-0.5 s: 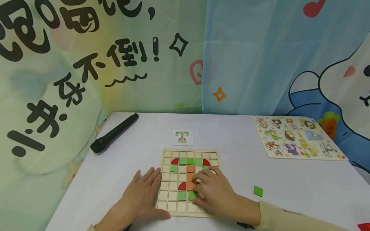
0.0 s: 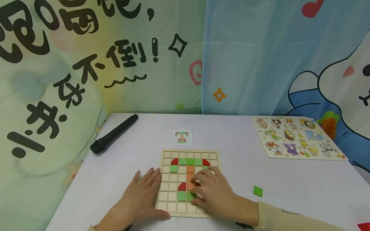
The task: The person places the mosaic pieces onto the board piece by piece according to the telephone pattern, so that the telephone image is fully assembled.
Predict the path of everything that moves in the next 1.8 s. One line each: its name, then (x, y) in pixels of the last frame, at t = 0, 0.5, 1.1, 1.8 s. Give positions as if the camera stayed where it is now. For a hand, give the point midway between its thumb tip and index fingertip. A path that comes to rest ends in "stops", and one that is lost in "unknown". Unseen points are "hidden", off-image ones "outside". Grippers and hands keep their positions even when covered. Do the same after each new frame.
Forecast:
right hand: (195, 196) (217, 184) (257, 190) (254, 189)

